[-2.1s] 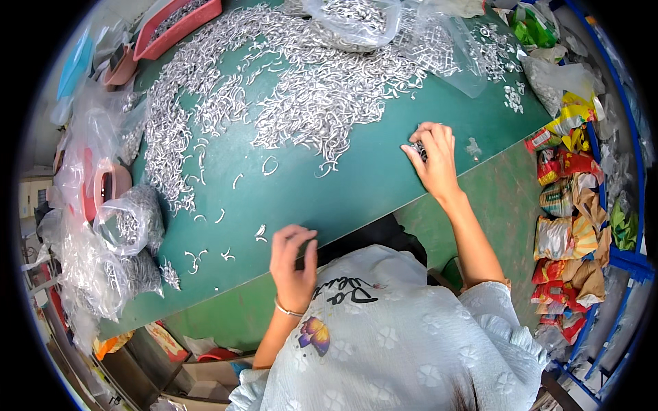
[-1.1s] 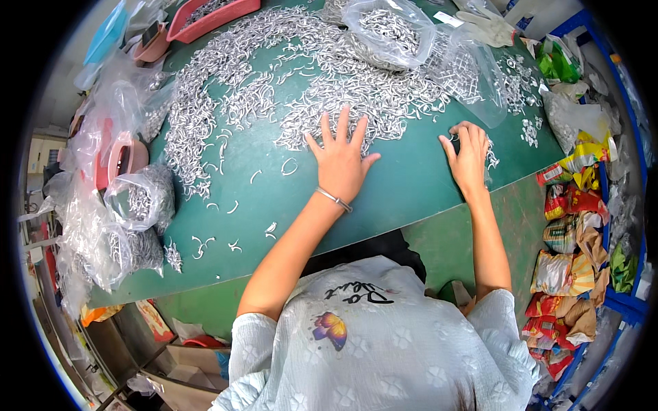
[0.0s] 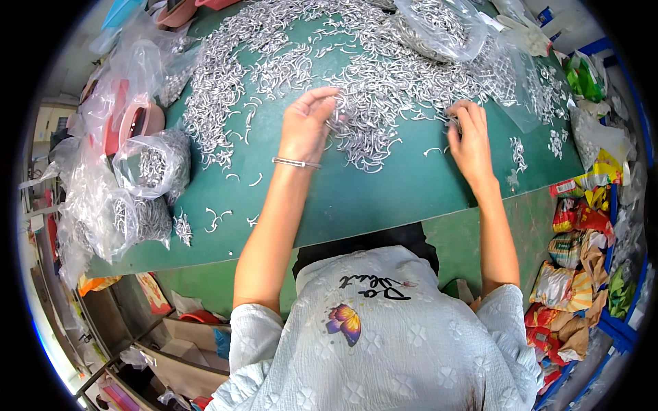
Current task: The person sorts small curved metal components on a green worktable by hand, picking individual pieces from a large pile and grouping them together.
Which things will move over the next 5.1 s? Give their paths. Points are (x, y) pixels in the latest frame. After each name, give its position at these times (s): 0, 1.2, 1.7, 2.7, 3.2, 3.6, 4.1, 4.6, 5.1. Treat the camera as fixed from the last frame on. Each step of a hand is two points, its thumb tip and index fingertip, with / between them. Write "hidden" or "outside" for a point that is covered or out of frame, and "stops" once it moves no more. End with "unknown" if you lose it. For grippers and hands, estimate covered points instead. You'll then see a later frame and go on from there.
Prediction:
heap of curved metal pieces: (386, 103) (387, 100) (389, 97) (399, 93) stops
handful of curved metal pieces: hidden hidden hidden (376, 152) (373, 151) (348, 127) hidden hidden hidden
handful of curved metal pieces: hidden hidden hidden (416, 145) (416, 146) (442, 134) hidden hidden hidden
left hand: (333, 102)/(336, 91) (282, 142)/(306, 111) (299, 216)/(288, 209) (361, 203)/(362, 167) (369, 164)/(379, 152) (339, 123)/(347, 109) (318, 125)/(324, 103) (373, 197)/(377, 173) (391, 207)/(397, 189)
right hand: (442, 129)/(445, 111) (384, 162)/(387, 121) (356, 168)/(350, 140) (489, 157)/(495, 157) (407, 164)/(411, 147) (446, 120)/(440, 115) (414, 156)/(416, 150) (415, 170)/(420, 163) (421, 168)/(426, 161)

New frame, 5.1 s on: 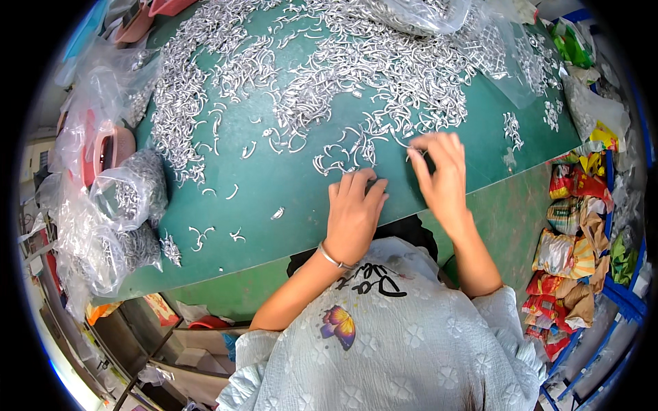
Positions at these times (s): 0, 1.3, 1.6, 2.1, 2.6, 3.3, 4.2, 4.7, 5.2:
left hand: (381, 200)/(385, 181) (348, 202)/(348, 195) (303, 214)/(310, 202) (322, 198)/(315, 173) (328, 185)/(323, 164) (334, 185)/(324, 160) (325, 190)/(323, 176) (329, 189)/(329, 174) (342, 192)/(342, 169)
right hand: (409, 155)/(414, 147) (482, 129)/(483, 125) (374, 148)/(374, 136) (400, 136)/(397, 128) (371, 145)/(369, 148) (368, 145)/(369, 148) (374, 156)/(373, 145) (487, 131)/(487, 131) (365, 166)/(367, 128)

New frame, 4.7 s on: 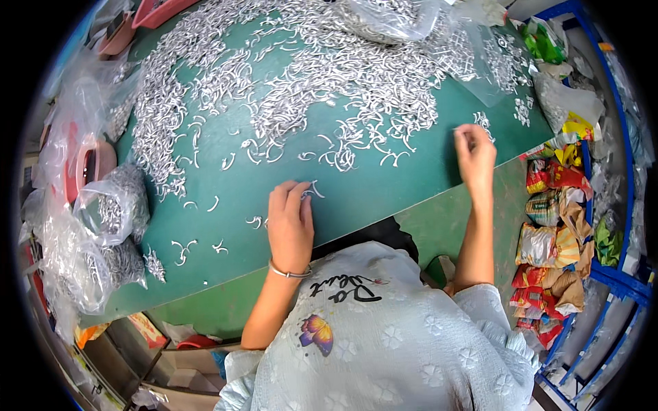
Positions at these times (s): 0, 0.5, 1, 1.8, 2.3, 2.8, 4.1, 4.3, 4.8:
left hand: (307, 198)/(307, 182) (319, 199)/(319, 177) (305, 202)/(299, 178) (306, 204)/(300, 191) (321, 184)/(316, 160) (326, 179)/(327, 156) (354, 196)/(358, 177) (339, 206)/(342, 179) (386, 178)/(386, 161)
right hand: (458, 132)/(458, 132) (340, 173)/(342, 136) (374, 156)/(365, 138) (327, 203)/(320, 189) (436, 142)/(436, 138) (443, 138)/(443, 138) (373, 184)/(374, 173) (366, 203)/(364, 191) (449, 146)/(460, 137)

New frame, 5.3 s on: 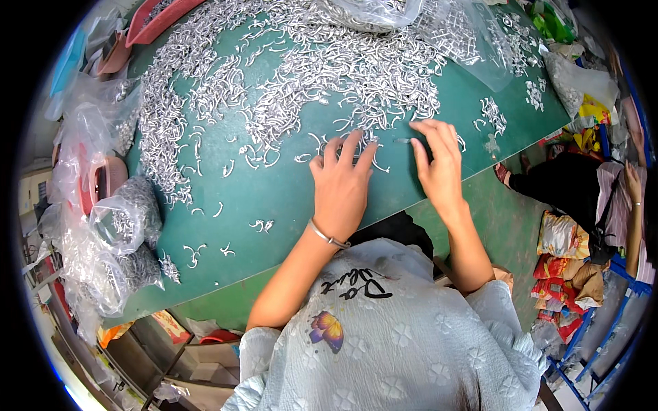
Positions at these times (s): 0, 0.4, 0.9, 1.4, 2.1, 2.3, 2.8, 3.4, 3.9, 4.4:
left hand: (365, 167)/(371, 148) (357, 173)/(359, 154) (356, 174)/(360, 156) (359, 173)/(360, 152) (380, 201)/(382, 189) (376, 200)/(376, 189) (372, 204)/(373, 194) (373, 188)/(373, 173) (365, 199)/(370, 186) (366, 191)/(368, 178)
right hand: (413, 141)/(414, 123) (400, 165)/(406, 161) (450, 143)/(456, 140) (403, 163)/(409, 152) (401, 161)/(396, 145) (398, 144)/(398, 128) (398, 153)/(397, 147) (410, 163)/(406, 153) (411, 162)/(414, 154) (399, 169)/(403, 159)

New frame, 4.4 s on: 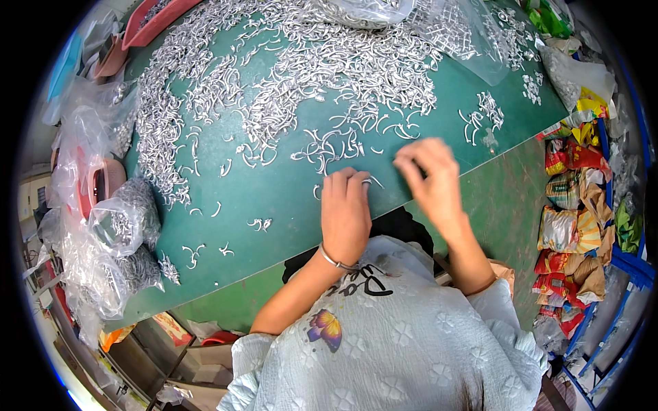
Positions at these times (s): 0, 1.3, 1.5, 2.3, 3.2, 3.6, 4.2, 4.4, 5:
left hand: (364, 187)/(366, 174) (379, 196)/(371, 165) (377, 191)/(373, 164) (239, 211)/(223, 192) (336, 187)/(331, 160) (322, 168)/(316, 140) (335, 210)/(336, 199) (332, 206)/(331, 191) (349, 221)/(355, 207)
right hand: (397, 164)/(400, 155) (383, 186)/(376, 173) (386, 180)/(379, 167) (247, 201)/(229, 195) (359, 150)/(355, 134) (367, 179)/(373, 170) (361, 169)/(352, 159) (380, 160)/(373, 152) (361, 198)/(357, 186)

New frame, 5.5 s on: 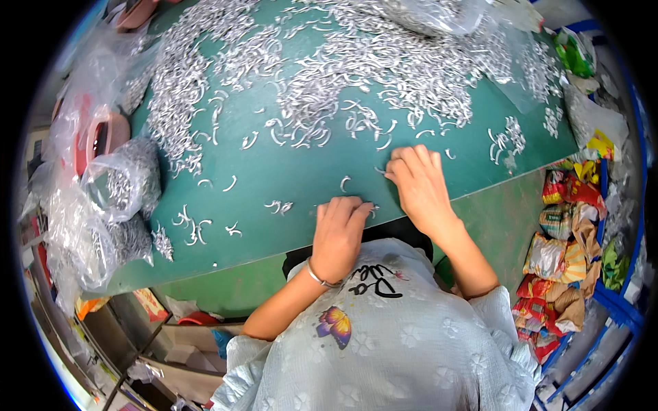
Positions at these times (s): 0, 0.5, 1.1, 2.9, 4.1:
left hand: (364, 216)/(370, 205) (360, 216)/(367, 206) (359, 212)/(365, 203) (356, 204)/(362, 196) (374, 206)/(381, 195)
right hand: (388, 179)/(391, 170) (399, 184)/(398, 176) (460, 168)/(463, 164) (384, 163)/(387, 154) (405, 124)/(405, 119)

